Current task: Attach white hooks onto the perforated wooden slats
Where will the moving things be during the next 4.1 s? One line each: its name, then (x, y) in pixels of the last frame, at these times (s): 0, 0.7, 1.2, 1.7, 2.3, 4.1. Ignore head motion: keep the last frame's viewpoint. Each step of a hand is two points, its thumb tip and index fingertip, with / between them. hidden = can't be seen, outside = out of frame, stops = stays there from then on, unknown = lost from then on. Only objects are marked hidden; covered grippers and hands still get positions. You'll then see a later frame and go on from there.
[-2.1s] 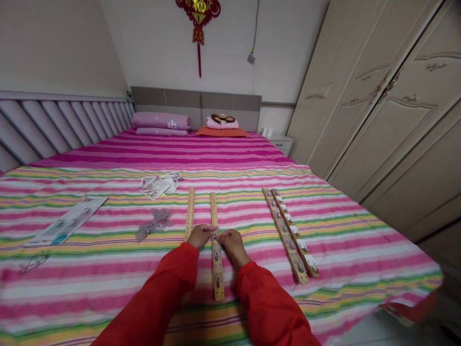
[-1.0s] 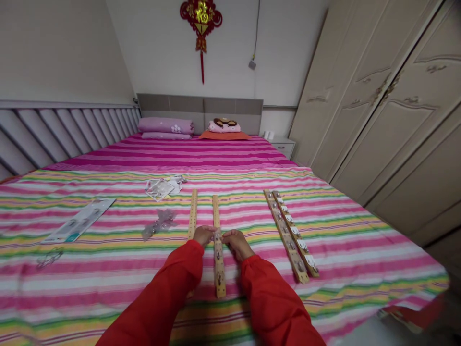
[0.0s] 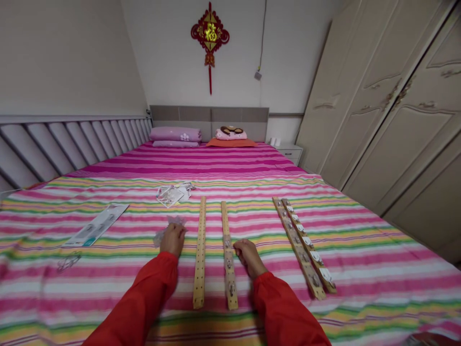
clear adhesive hook: hidden (198, 227) (213, 220) (227, 224) (227, 225) (226, 230)
left hand: (185, 231)/(186, 231) (193, 225)/(192, 225) (213, 227)/(213, 224) (229, 232)/(226, 231) (227, 224)/(224, 225) (225, 235)/(230, 225)
right hand: (236, 244)/(239, 250) (236, 243)/(239, 249) (235, 239)/(237, 243) (230, 227)/(230, 229) (230, 226)/(233, 228) (224, 232)/(231, 229)

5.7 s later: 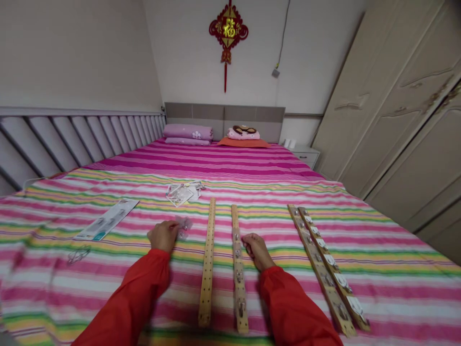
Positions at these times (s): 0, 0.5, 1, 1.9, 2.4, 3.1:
clear adhesive hook: (179, 225) (180, 225) (181, 223) (234, 232) (238, 227) (238, 220)
left hand: (178, 225)/(178, 225) (177, 225)/(173, 228) (176, 230)/(176, 225) (230, 235)/(226, 233) (238, 224)/(234, 224) (236, 219)/(233, 219)
right hand: (245, 237)/(247, 241) (245, 238)/(247, 241) (244, 238)/(247, 241) (237, 229)/(237, 232) (240, 224)/(241, 226) (239, 221)/(239, 219)

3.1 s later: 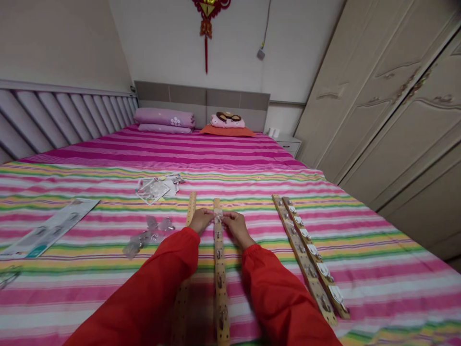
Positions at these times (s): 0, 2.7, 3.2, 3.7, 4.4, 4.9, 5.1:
perforated wooden slat with hooks: (219, 257) (220, 295) stops
clear adhesive hook: (218, 217) (219, 249) stops
clear adhesive hook: hidden hidden hidden hidden (179, 254) (210, 269) (214, 261)
left hand: (218, 215)/(214, 215) (221, 244)/(218, 244) unknown
right hand: (220, 218)/(220, 216) (219, 245)/(222, 251) (222, 246)/(225, 258) (226, 242)/(226, 255) (224, 250)/(220, 256) (216, 273)/(218, 271) (221, 268)/(222, 267)

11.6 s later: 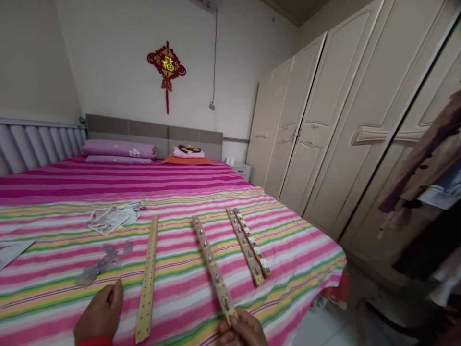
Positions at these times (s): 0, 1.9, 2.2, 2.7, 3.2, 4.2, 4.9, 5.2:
perforated wooden slat with hooks: (211, 263) (235, 243) stops
bare perforated wooden slat: (149, 270) (149, 270) (149, 270) (148, 273) (162, 283) (168, 284) stops
left hand: (121, 282)/(115, 304) (118, 286)/(114, 304) (119, 286)/(114, 304) (118, 288)/(114, 306) (118, 288)/(114, 306) (96, 281)/(65, 275) (90, 282)/(67, 280) (91, 283)/(69, 280)
right hand: (232, 310)/(228, 313) (246, 285)/(244, 281) (205, 302)/(205, 309) (144, 319)/(143, 338) (159, 342)/outside (184, 331)/(176, 343) (182, 330)/(170, 344) (181, 331)/(171, 342)

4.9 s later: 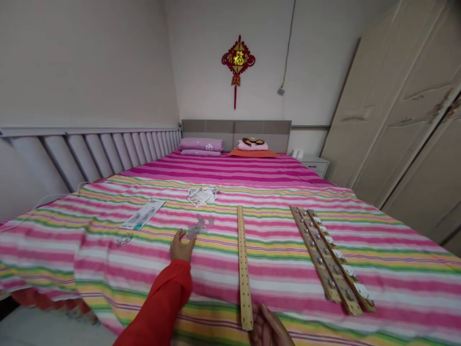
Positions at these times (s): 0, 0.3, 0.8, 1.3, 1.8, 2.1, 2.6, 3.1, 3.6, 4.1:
clear adhesive hook: hidden hidden hidden hidden hidden hidden (181, 237) (179, 238) (215, 276) (243, 298)
left hand: (192, 235)/(181, 228) (192, 235)/(182, 229) (193, 235)/(183, 230) (192, 235)/(183, 231) (190, 234)/(183, 231) (189, 234)/(183, 231) (186, 233)/(182, 231) (180, 236)/(180, 235) (214, 270)/(212, 265) (242, 290)/(238, 288)
right hand: (260, 304)/(248, 309) (258, 304)/(248, 308) (259, 303)/(249, 310) (257, 305)/(250, 311) (256, 306)/(252, 313) (257, 306)/(251, 311) (257, 306)/(252, 312) (257, 305)/(250, 312) (263, 313)/(255, 320) (269, 314)/(264, 326)

